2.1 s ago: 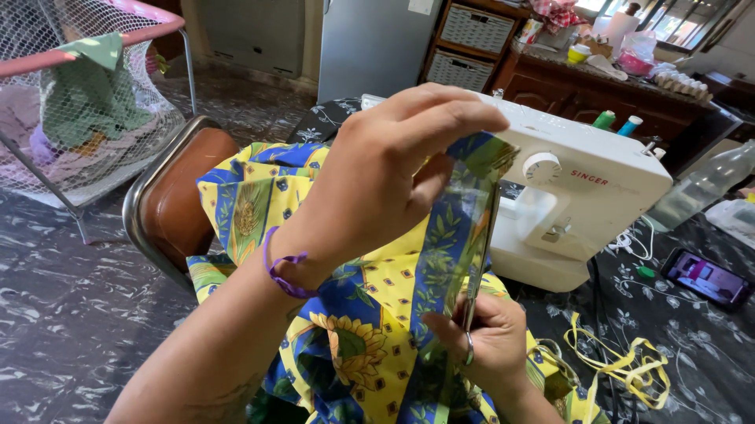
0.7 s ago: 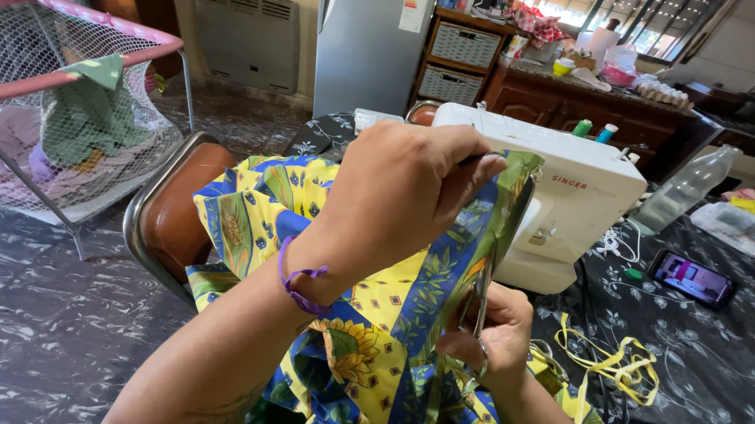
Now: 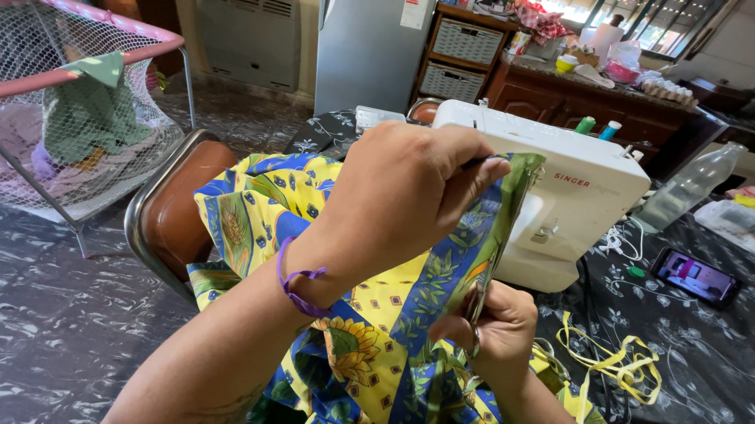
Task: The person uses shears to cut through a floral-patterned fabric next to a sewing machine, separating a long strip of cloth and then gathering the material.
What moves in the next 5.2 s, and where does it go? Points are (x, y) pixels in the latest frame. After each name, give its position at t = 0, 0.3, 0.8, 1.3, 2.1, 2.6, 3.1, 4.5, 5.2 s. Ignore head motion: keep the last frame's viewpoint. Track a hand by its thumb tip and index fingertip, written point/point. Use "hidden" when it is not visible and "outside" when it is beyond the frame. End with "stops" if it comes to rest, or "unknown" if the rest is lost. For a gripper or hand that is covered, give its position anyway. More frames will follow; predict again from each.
metal shears: (493, 261) (493, 261) (496, 262) (526, 274) (382, 239) (360, 263) stops
yellow and blue floral fabric: (366, 300) (366, 300) (361, 301) (366, 302) (386, 310) stops
bunch of thin yellow fabric strips: (613, 363) (613, 363) (613, 363) (613, 363) (613, 363) (585, 348) (620, 364) (599, 375) (717, 283)
left hand: (500, 164)/(476, 178) (499, 172)/(472, 184) (497, 196)/(459, 214) (389, 197)/(376, 197) (405, 251)/(427, 280) (369, 260)/(377, 278) (370, 264)/(377, 283) stops
right hand: (428, 323)/(439, 327) (427, 320)/(435, 325) (441, 327)/(441, 327) (481, 317)/(502, 310) (469, 401)/(464, 325) (612, 352)/(584, 330) (548, 394)/(528, 349) (615, 397)/(592, 392) (700, 305)/(693, 289)

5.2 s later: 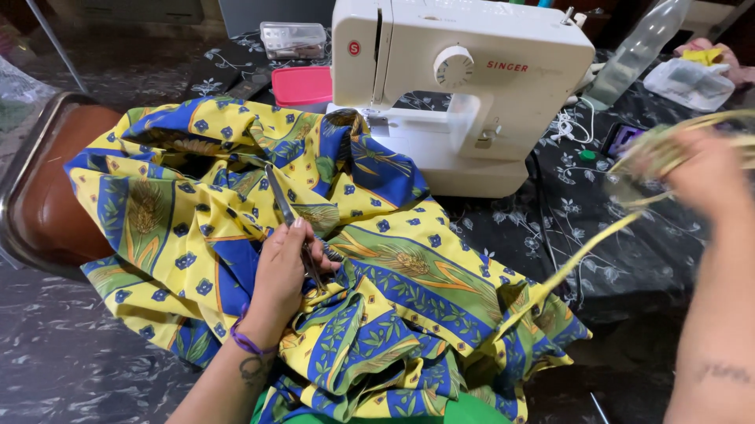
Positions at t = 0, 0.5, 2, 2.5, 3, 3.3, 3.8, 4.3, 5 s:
metal shears: (290, 219) (290, 219) (290, 220) (288, 310) (287, 210) (255, 118) (217, 120) (125, 167) (246, 266)
yellow and blue floral fabric: (330, 259) (330, 259) (330, 259) (331, 264) (337, 253) (355, 206) (336, 208) (324, 208) (326, 220)
bunch of thin yellow fabric strips: (661, 155) (514, 270) (611, 183) (623, 227) stops
left hand: (301, 220)/(313, 235) (300, 220)/(311, 235) (303, 222)/(315, 240) (323, 374)/(316, 342) (306, 226)/(310, 249) (283, 137)/(281, 162) (245, 132)/(246, 144) (249, 199)/(196, 212) (266, 303)/(243, 285)
right hand: (644, 181)/(638, 165) (513, 320)/(521, 307) (559, 229)/(575, 189) (444, 337)/(441, 340) (446, 202)/(458, 189) (381, 373)/(357, 299) (436, 274)/(409, 240) (399, 195)/(394, 181) (399, 206)/(399, 194)

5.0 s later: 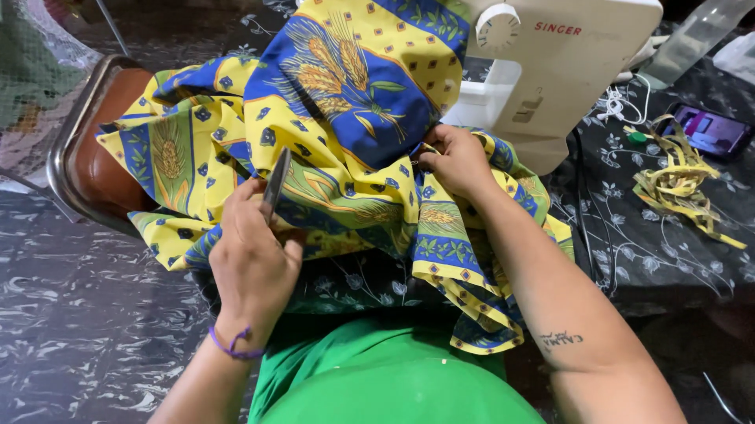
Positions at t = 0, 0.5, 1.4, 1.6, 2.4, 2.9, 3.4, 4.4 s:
metal shears: (271, 194) (359, 207) (120, 141) (157, 162) (288, 189) (307, 119) (231, 43) (112, 1)
yellow and blue floral fabric: (348, 171) (358, 165) (346, 179) (363, 190) (352, 202) (350, 202) (349, 199) (339, 211)
left hand: (288, 232)/(268, 210) (347, 254)/(339, 230) (187, 164)/(159, 162) (213, 183)/(192, 190) (329, 222)/(322, 210) (288, 152)/(299, 114) (252, 71)/(224, 85) (184, 56)/(158, 71)
right hand: (420, 159)/(421, 148) (395, 176)/(410, 103) (495, 325)/(462, 293) (449, 189)/(436, 108) (381, 112)/(365, 102) (370, 246)/(373, 201) (386, 178)/(380, 175) (544, 348)/(444, 127)

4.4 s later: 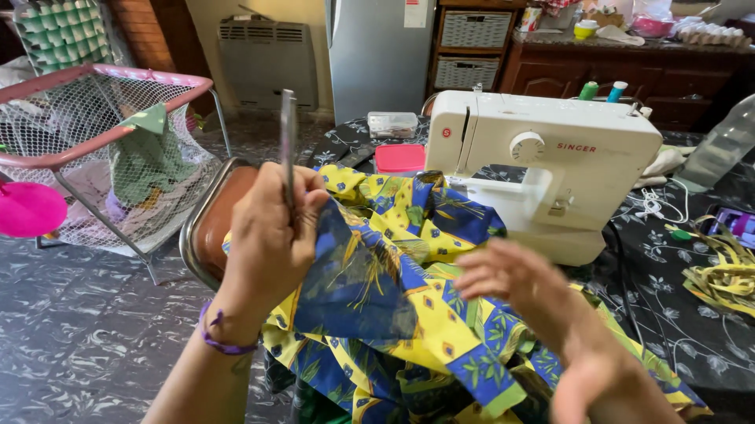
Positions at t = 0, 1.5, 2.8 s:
metal shears: (288, 165) (327, 194) (389, 370)
left hand: (318, 192)/(303, 201) (348, 226)/(327, 232) (375, 372)/(372, 390)
right hand: (576, 421)/(491, 247) (528, 285)/(518, 277) (539, 377)/(545, 372)

